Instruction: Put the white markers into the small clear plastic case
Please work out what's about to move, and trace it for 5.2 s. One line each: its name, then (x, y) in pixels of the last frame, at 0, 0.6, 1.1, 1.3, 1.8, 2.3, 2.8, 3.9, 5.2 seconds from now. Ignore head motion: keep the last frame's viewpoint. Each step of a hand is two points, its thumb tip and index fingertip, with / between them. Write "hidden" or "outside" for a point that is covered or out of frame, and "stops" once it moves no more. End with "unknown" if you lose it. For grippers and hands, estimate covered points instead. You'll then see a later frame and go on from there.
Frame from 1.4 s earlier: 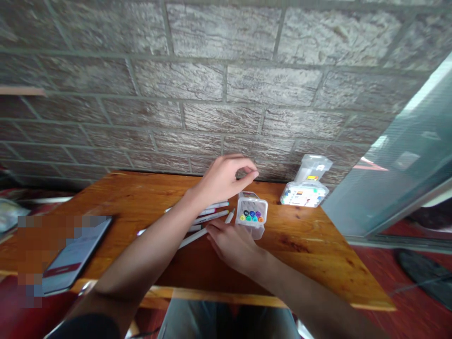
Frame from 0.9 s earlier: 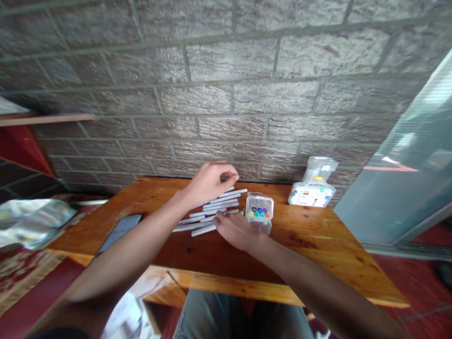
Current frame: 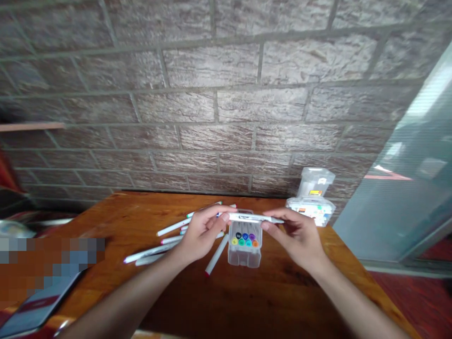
white marker with blue end: (250, 218) (244, 228) (243, 229) (244, 229) (243, 230) (246, 228) (246, 227) (245, 226) (245, 232)
left hand: (230, 214)/(237, 211) (234, 229)/(234, 227) (233, 233)/(233, 229) (234, 236)/(232, 229) (232, 230)/(232, 231) (230, 231)/(233, 228) (224, 233)/(233, 223) (220, 234)/(234, 223) (234, 237)/(233, 231)
right hand: (262, 222)/(262, 216) (259, 228)/(259, 223) (256, 231)/(257, 226) (257, 230)/(258, 225) (257, 231)/(257, 226) (261, 228)/(260, 223) (263, 224)/(261, 220) (264, 222)/(263, 218) (259, 231)/(259, 229)

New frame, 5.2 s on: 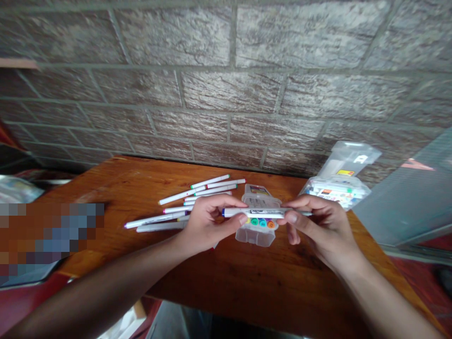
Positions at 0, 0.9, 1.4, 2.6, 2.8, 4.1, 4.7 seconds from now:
left hand: (249, 216)/(248, 210) (247, 216)/(248, 210) (245, 216)/(248, 211) (234, 215)/(249, 201) (236, 216)/(251, 202) (232, 210)/(248, 198) (247, 213)/(251, 207)
right hand: (285, 213)/(283, 210) (285, 214)/(285, 211) (285, 213)/(284, 213) (291, 203)/(291, 210) (291, 204)/(292, 211) (291, 200)/(292, 212) (288, 206)/(285, 222)

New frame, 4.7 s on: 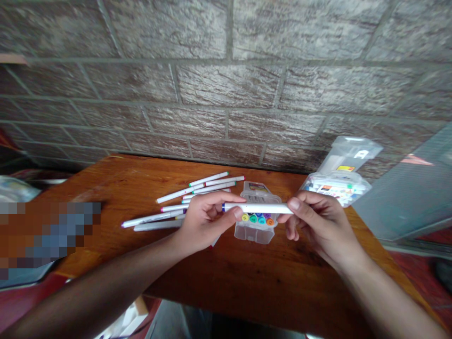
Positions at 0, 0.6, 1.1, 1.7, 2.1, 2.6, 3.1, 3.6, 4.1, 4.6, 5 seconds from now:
left hand: (245, 211)/(250, 204) (246, 210)/(246, 205) (245, 211)/(245, 206) (245, 209)/(246, 207) (249, 215)/(249, 208) (240, 218)/(250, 205) (240, 218)/(252, 206) (235, 209)/(250, 206) (234, 215)/(249, 204) (234, 216)/(250, 203) (231, 213)/(250, 204)
right hand: (287, 203)/(284, 219) (277, 213)/(276, 205) (277, 213)/(276, 207) (276, 214)/(277, 208) (279, 209)/(278, 207) (284, 205)/(283, 206) (285, 203)/(285, 208) stops

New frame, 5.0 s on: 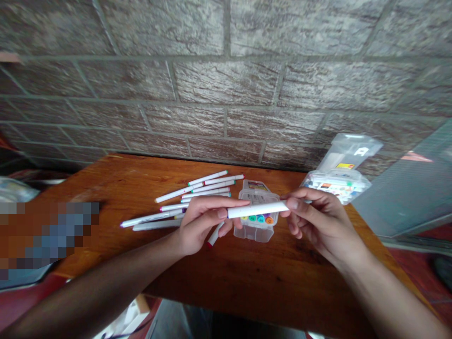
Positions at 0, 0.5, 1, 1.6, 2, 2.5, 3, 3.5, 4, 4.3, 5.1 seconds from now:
left hand: (230, 212)/(249, 202) (230, 210)/(248, 198) (232, 211)/(247, 197) (244, 209)/(247, 204) (246, 214)/(245, 209) (245, 216)/(245, 212) (244, 216)/(245, 211) (242, 215)/(244, 211) (245, 216)/(245, 212) (244, 217)/(245, 211) (245, 216)/(251, 212)
right hand: (287, 201)/(286, 205) (286, 197)/(288, 205) (288, 198)/(289, 207) (283, 207)/(282, 203) (279, 214)/(279, 211) (278, 215)/(278, 212) (280, 216)/(279, 212) (279, 215)/(279, 212) (279, 216)/(279, 214) (279, 215)/(278, 212) (285, 210)/(285, 211)

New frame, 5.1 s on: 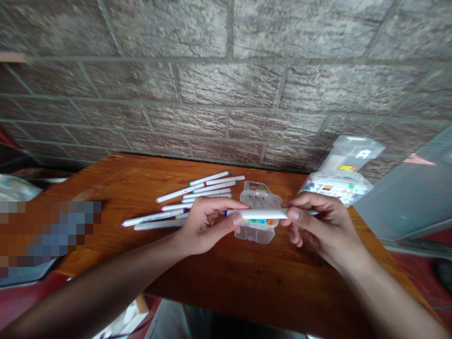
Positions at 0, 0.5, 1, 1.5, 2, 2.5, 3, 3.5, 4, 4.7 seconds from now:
left hand: (246, 218)/(252, 213) (236, 215)/(250, 203) (233, 214)/(249, 202) (235, 213)/(252, 201) (236, 214)/(252, 202) (238, 215)/(253, 203) (233, 214)/(252, 202) stops
right hand: (287, 211)/(286, 213) (289, 205)/(289, 213) (291, 203)/(292, 211) (292, 204)/(292, 212) (291, 204)/(291, 212) (292, 204)/(292, 212) (292, 203)/(292, 210) stops

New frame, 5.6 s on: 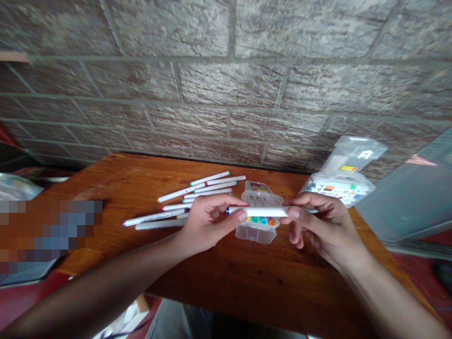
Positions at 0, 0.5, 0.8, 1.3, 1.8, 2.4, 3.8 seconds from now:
left hand: (250, 214)/(251, 209) (250, 219)/(251, 211) (246, 217)/(249, 211) (249, 219)/(246, 215) (244, 218)/(246, 213) (248, 217)/(248, 214) (251, 218)/(247, 219)
right hand: (287, 210)/(291, 212) (285, 217)/(283, 211) (285, 216)/(283, 212) (280, 221)/(281, 217) stops

